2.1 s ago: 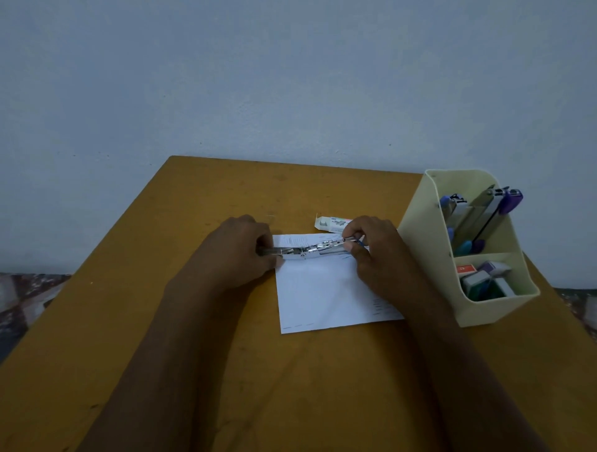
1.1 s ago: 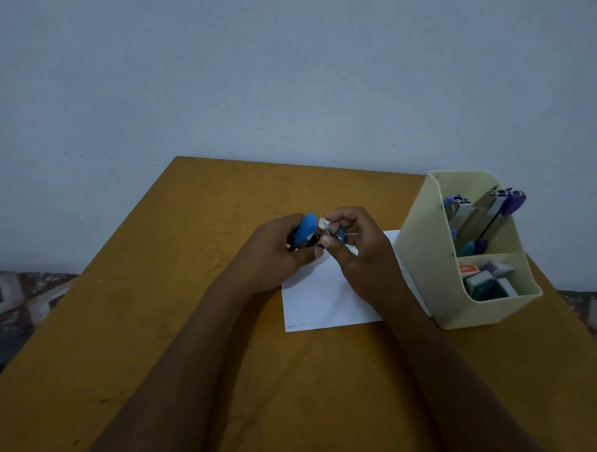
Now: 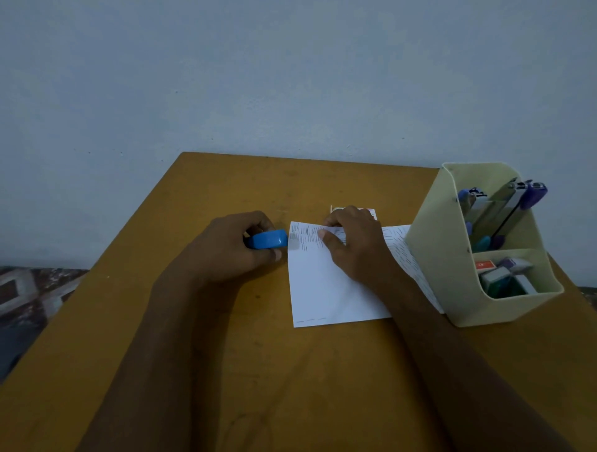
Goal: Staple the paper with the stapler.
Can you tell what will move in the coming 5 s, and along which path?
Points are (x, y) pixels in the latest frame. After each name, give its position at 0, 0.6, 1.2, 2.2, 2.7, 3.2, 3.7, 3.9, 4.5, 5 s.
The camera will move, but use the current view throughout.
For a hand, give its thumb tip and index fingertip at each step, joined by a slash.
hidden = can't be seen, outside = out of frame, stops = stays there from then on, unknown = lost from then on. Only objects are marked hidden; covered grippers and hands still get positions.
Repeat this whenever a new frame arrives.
dark blue and metal stapler: (261, 241) (283, 244) (300, 251) (313, 254) stops
left hand: (282, 250)/(278, 233) (298, 246)/(297, 236) (309, 252)/(300, 220) (339, 261)/(315, 241) (335, 252)/(315, 246) (335, 260)/(320, 240) (339, 255)/(321, 242) (335, 250)/(320, 242) (336, 257)/(318, 245) (337, 258)/(324, 244)

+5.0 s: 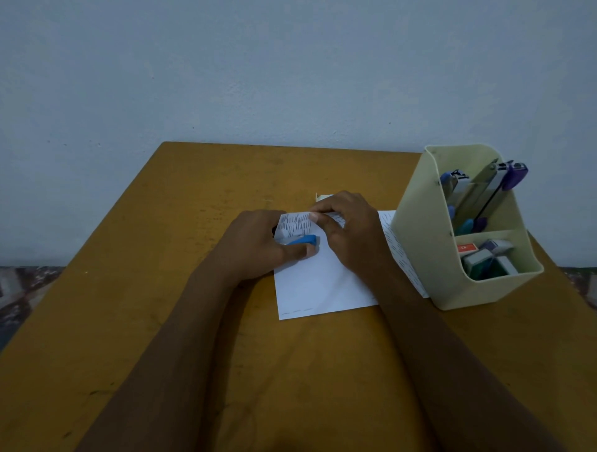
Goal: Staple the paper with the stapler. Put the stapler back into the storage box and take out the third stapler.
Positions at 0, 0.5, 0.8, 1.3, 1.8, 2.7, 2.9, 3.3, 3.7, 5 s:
dark blue and metal stapler: (297, 241) (297, 239) (300, 243) (261, 233) (276, 203) (526, 157) (516, 165) (489, 192) (474, 201) (467, 196)
light blue and metal stapler: (483, 198) (483, 198) (483, 198) (483, 198) (483, 198) (483, 198) (483, 198) (483, 198) (483, 198) (506, 117)
left hand: (319, 244)/(307, 230) (314, 238)/(300, 234) (316, 245)/(302, 230) (278, 247)/(264, 221) (284, 208)/(274, 184) (511, 154)/(520, 122) (511, 158)/(514, 128) (488, 182)/(486, 156) (474, 188)/(470, 164) (505, 61)/(494, 61)
right hand: (313, 211)/(313, 211) (313, 212)/(314, 211) (313, 212)/(312, 211) (312, 216)/(310, 204) (322, 223)/(317, 214) (514, 183)/(499, 178) (502, 187)/(493, 178) (498, 192)/(490, 187) (497, 200)/(491, 190) (488, 157)/(504, 144)

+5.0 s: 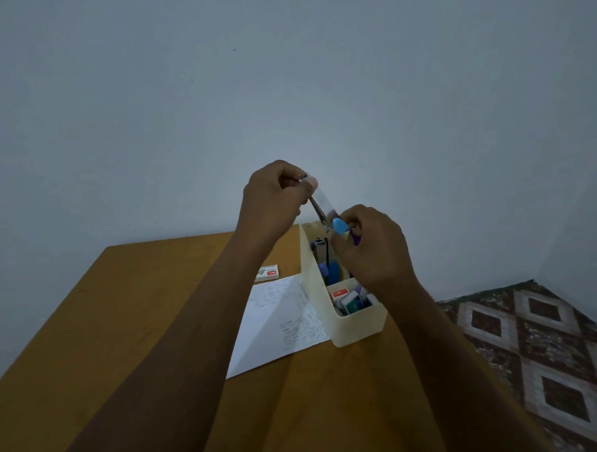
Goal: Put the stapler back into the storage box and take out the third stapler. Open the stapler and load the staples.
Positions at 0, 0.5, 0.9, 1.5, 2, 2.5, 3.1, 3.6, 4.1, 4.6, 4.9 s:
light blue and metal stapler: (324, 206) (245, 233) (238, 261) (239, 286) (244, 287) (250, 288) (233, 293) (229, 296) (238, 303) stops
left hand: (310, 177)/(307, 176) (220, 218)/(227, 223) (229, 264)/(227, 277) (239, 283)/(241, 287) (240, 285)/(245, 285) (244, 287)/(250, 283) (224, 276)/(224, 265) (212, 289)/(210, 284) (217, 298)/(217, 292) (214, 314)/(210, 310) (228, 314)/(218, 314)
right hand: (328, 229)/(338, 219) (257, 229)/(263, 217) (251, 251)/(248, 252) (251, 278)/(246, 279) (253, 283)/(248, 282) (258, 283)/(250, 288) (263, 276)/(269, 271) (268, 271)/(272, 267) (270, 274)/(270, 265) stops

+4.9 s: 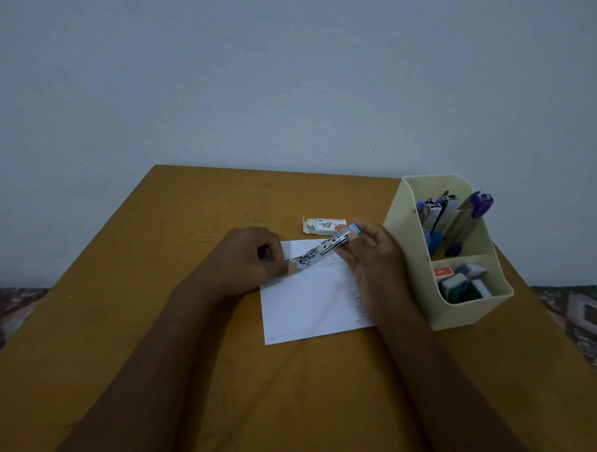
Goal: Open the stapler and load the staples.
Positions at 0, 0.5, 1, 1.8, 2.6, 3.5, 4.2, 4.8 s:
light blue and metal stapler: (307, 257) (315, 248) (314, 250) stops
left hand: (293, 266)/(282, 264) (317, 252)/(327, 229) (321, 253)/(322, 242) (303, 260)/(302, 257) (303, 255)/(324, 241) (304, 253)/(323, 232) (305, 256)/(319, 251) (313, 256)/(308, 254)
right hand: (350, 232)/(351, 219) (342, 232)/(339, 215) (343, 233)/(341, 218) (342, 232)/(341, 217) (344, 231)/(341, 218) (345, 230)/(342, 218) (346, 232)/(344, 222) (345, 234)/(343, 226)

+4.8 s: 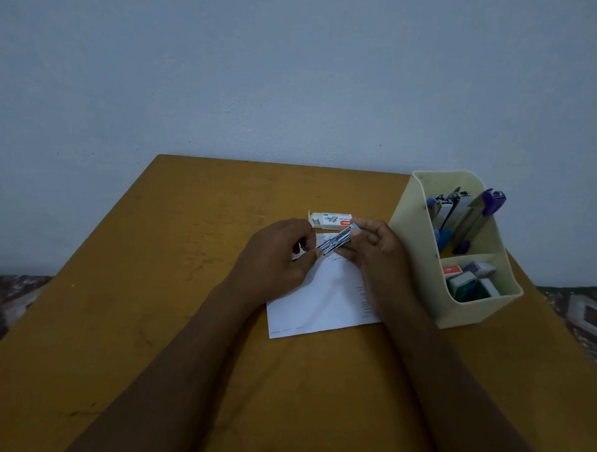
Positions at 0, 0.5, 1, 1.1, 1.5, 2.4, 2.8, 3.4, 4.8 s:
light blue and metal stapler: (325, 248) (310, 261) (304, 265) (298, 270) stops
left hand: (319, 250)/(314, 248) (310, 228)/(312, 226) (310, 229)/(310, 225) (309, 229)/(309, 224) (329, 208)/(326, 207) outside outside outside (294, 219)/(305, 223)
right hand: (352, 229)/(349, 220) (352, 234)/(350, 223) (348, 243)/(349, 233) (346, 243)/(348, 235) (362, 239)/(362, 238) outside outside outside (350, 232)/(339, 217)

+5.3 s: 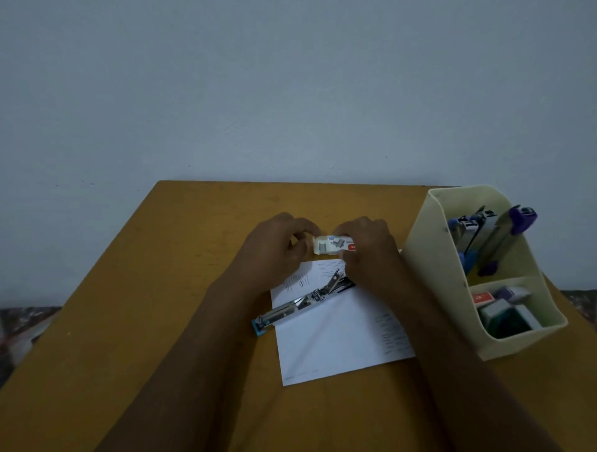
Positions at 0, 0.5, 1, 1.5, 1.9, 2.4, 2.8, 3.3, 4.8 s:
light blue and metal stapler: (311, 300) (311, 300) (311, 300) (311, 300) (311, 300) (311, 300) (307, 302) (322, 293) (315, 267)
strip of staples: hidden hidden hidden (303, 253) (311, 241) (324, 243) (339, 239) (338, 241) (319, 261)
left hand: (304, 240)/(320, 230) (298, 253)/(315, 243) (303, 256)/(312, 249) (303, 250)/(301, 250) (312, 240)/(311, 230) (317, 234)/(320, 231) (336, 285)/(334, 271) (341, 296)/(336, 284) (308, 263)/(308, 253)
right hand: (345, 253)/(336, 233) (334, 257)/(326, 238) (334, 258)/(327, 238) (335, 258)/(327, 240) (334, 252)/(332, 236) (330, 246)/(325, 237) (344, 240)/(342, 237) (344, 243)/(342, 239) (329, 264)/(327, 259)

